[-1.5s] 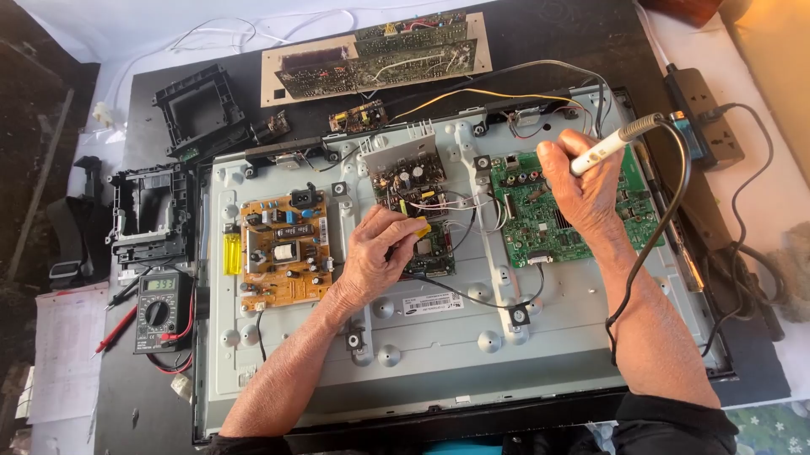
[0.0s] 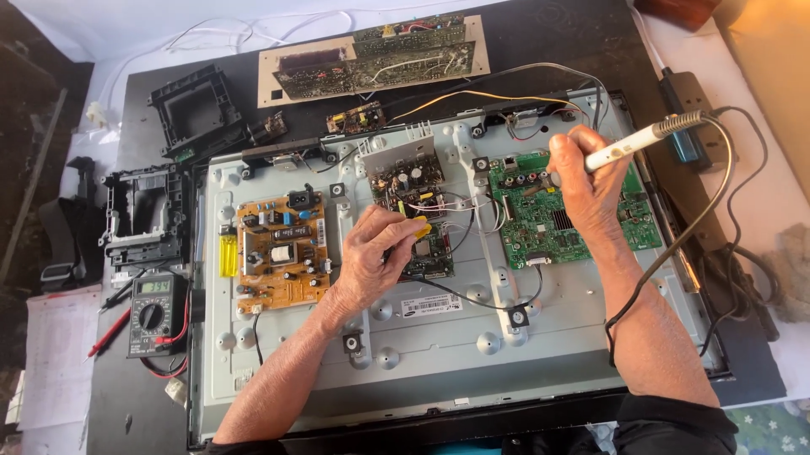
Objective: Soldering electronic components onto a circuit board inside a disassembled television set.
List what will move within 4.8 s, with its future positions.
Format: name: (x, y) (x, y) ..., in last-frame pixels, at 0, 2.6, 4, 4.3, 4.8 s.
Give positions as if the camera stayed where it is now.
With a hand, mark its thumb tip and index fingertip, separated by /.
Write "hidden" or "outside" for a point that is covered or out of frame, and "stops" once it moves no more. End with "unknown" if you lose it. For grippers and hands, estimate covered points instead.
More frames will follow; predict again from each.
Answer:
white soldering iron: (610, 153) (592, 162) (612, 131) (619, 137) (601, 143)
yellow solder wire spool: (419, 229) (24, 154) (465, 182) stops
left hand: (412, 232)/(426, 223) outside (461, 176)/(476, 163) (461, 182)/(476, 171) (458, 176)/(474, 163)
right hand: (557, 132)/(558, 169) (542, 143)/(543, 172) (553, 131)/(555, 133) (559, 135)/(558, 138) (544, 142)/(555, 149)

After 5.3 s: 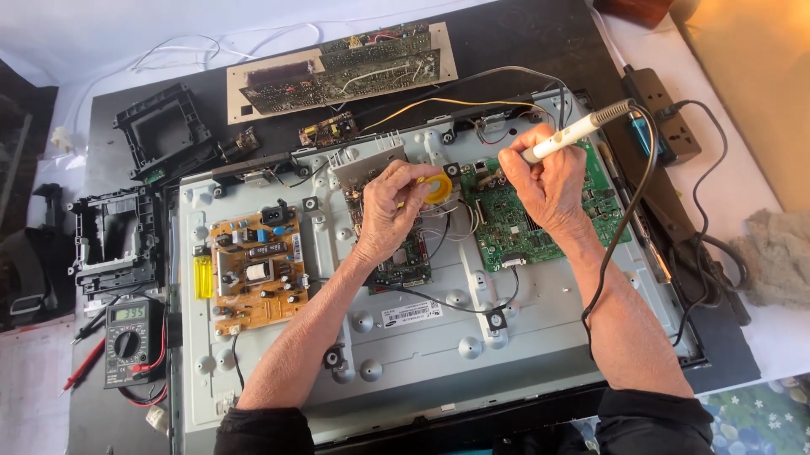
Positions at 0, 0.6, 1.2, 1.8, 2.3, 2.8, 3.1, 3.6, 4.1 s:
white soldering iron: (552, 145) (548, 147) (539, 149) (543, 149) (540, 153) (542, 148) (548, 143) (564, 135) (605, 188)
right hand: (499, 150)/(514, 156) (494, 153)/(510, 159) (490, 156)/(507, 162) (494, 156)/(508, 162) (491, 158)/(505, 165) (492, 156)/(504, 163) (497, 151)/(507, 159) (512, 140)/(520, 151) (536, 201)/(546, 169)

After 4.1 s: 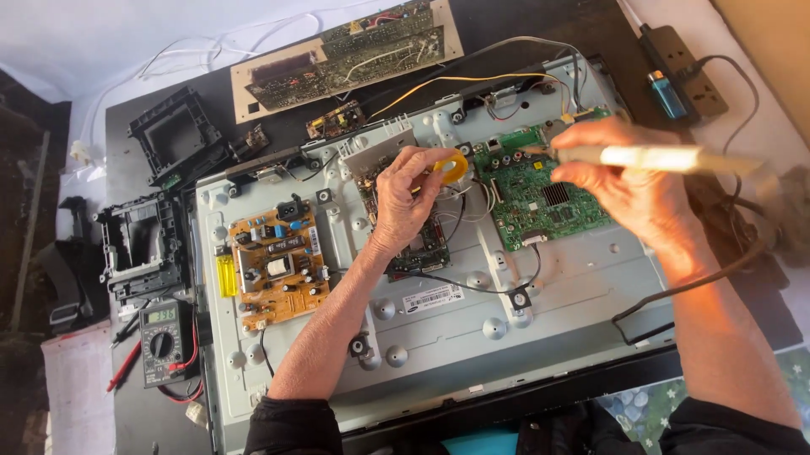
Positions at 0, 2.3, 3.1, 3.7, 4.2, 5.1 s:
white soldering iron: (626, 157) (640, 202) (610, 170) (570, 171) (489, 175) (686, 135)
yellow solder wire spool: (449, 167) (444, 167) (441, 165) (399, 169) (314, 217) (544, 167)
left hand: (437, 166)/(452, 153) (436, 168)/(444, 151) (434, 165)/(441, 149) (389, 171)/(397, 156) (303, 218)/(315, 199) (539, 157)/(563, 156)
right hand: (552, 177)/(562, 142) (612, 198)/(596, 188) (610, 206)/(591, 179) (531, 193)/(587, 185) (431, 184)/(434, 171) (628, 135)/(632, 134)

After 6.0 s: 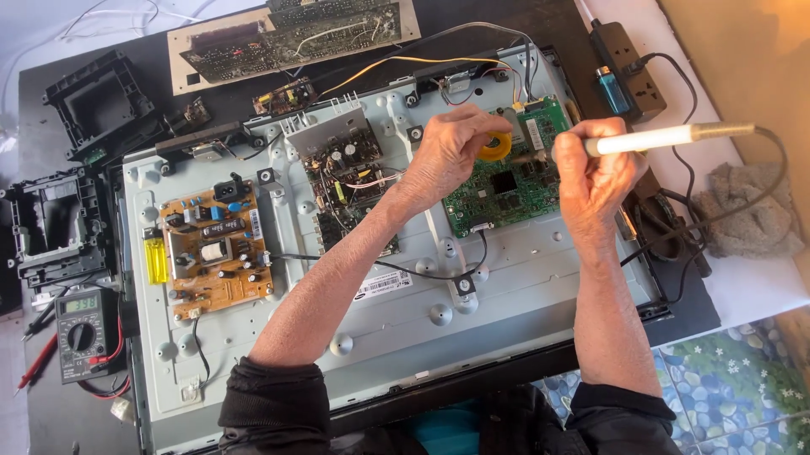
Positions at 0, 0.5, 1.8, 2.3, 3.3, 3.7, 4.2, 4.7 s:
white soldering iron: (618, 144) (586, 169) (648, 162) (583, 173) (566, 177) (582, 176) (603, 200) (598, 196)
yellow solder wire spool: (494, 143) (505, 137) (481, 150) (465, 161) (476, 168) (474, 171) (478, 177) (481, 179)
left hand: (489, 133)/(513, 124) (499, 129)/(514, 109) (472, 147)/(493, 131) (461, 160)/(480, 148) (471, 169)/(488, 157) (471, 175)/(489, 164) (474, 184)/(489, 170) (478, 179)/(496, 169)
right hand: (569, 135)/(569, 139) (518, 155)/(527, 132) (603, 125)/(586, 141) (521, 141)/(531, 158) (510, 157)/(516, 168) (524, 152)/(531, 169) (558, 168)/(551, 179) (551, 168)/(550, 178)

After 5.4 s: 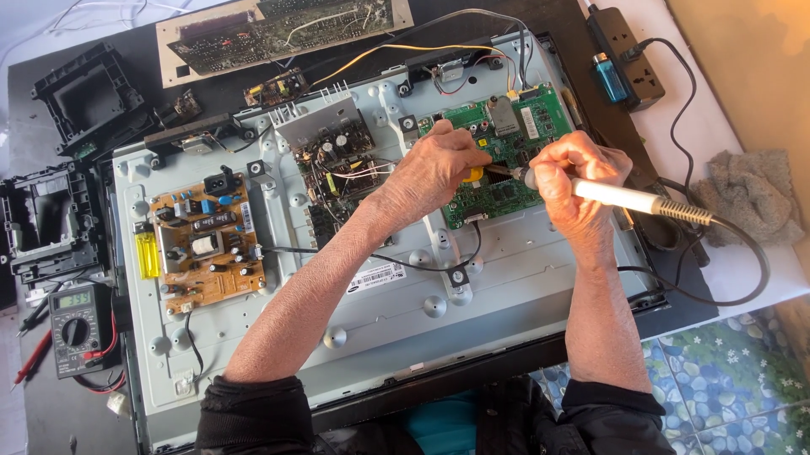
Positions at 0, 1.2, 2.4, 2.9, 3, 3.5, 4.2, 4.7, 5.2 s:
white soldering iron: (592, 191) hidden (585, 186) (570, 183) (566, 184) (578, 185) (566, 186) (563, 192) (573, 191)
yellow solder wire spool: (473, 172) (476, 163) (468, 168) (465, 166) (467, 167) (464, 167) (458, 165) stops
left hand: (472, 170)/(487, 163) (470, 155)/(483, 163) (470, 176)/(481, 157) (463, 168)/(478, 151) (461, 167)/(479, 148) (457, 163)/(476, 145) (439, 158)/(471, 149) stops
right hand: (540, 159)/(545, 173) (553, 150)/(542, 152) (538, 159)/(533, 165) (525, 157)/(521, 168) (521, 159)/(521, 169) (532, 156)/(534, 165) (522, 157)/(526, 170) (520, 158)/(527, 175) (530, 160)/(534, 171)

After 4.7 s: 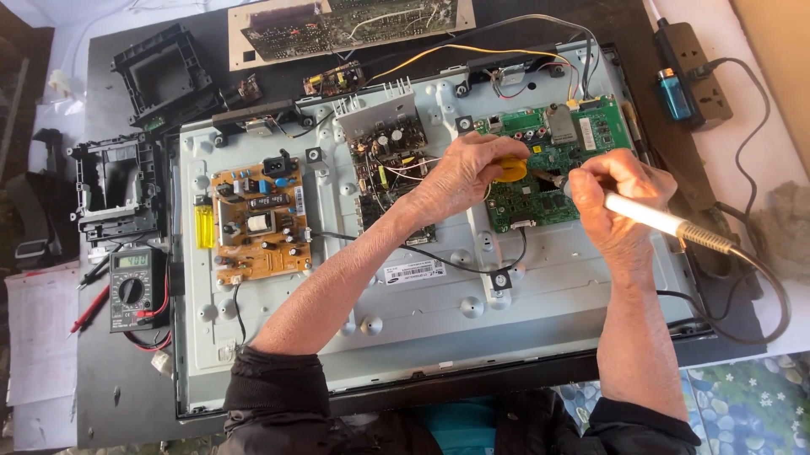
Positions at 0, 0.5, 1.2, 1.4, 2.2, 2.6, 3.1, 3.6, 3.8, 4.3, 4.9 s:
white soldering iron: (623, 206) (634, 206) (693, 231) (614, 215) (605, 205) (613, 203) (599, 202) (596, 206) (584, 212) (586, 209) (600, 208)
yellow solder wire spool: (510, 168) (510, 168) (511, 141) (519, 142) (537, 160) (547, 164) (549, 161) (552, 169) (546, 168) (542, 170) (534, 181)
left hand: (488, 159)/(527, 154) (492, 158)/(529, 152) (494, 137)/(522, 125) (501, 139)/(529, 126) (514, 154)/(551, 147) (534, 159)/(555, 140) (553, 181)/(556, 148) (538, 181)/(546, 176) (543, 179)/(545, 178) (542, 190)/(544, 181) (528, 201)/(530, 189)
right hand: (581, 167)/(585, 185) (591, 170)/(593, 182) (659, 180)/(634, 183) (587, 154)/(580, 153) (572, 161)/(575, 168) (572, 156)/(579, 161) (564, 157)/(578, 161) (567, 152)/(572, 157) (556, 146)/(558, 150) (559, 151)/(560, 157) (542, 171)/(554, 178)

